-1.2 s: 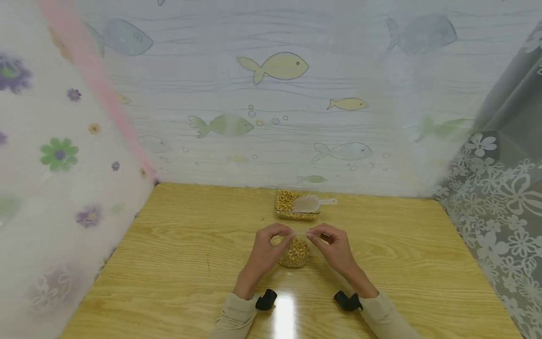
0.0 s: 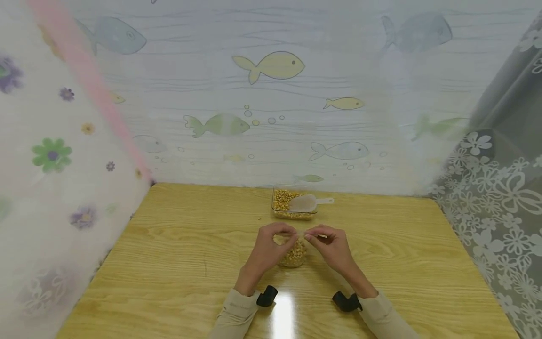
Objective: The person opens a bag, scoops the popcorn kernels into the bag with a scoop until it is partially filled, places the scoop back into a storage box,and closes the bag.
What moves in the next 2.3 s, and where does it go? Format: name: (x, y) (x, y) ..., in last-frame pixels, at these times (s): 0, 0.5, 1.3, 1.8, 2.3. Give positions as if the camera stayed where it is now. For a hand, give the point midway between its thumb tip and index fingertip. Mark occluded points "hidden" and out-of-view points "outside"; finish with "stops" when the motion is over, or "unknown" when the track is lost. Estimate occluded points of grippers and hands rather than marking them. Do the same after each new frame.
clear plastic bag of popcorn kernels: (293, 252) (294, 253) (291, 250) (291, 250) (290, 240)
left hand: (297, 236) (297, 237) (290, 237) (288, 236) (282, 225)

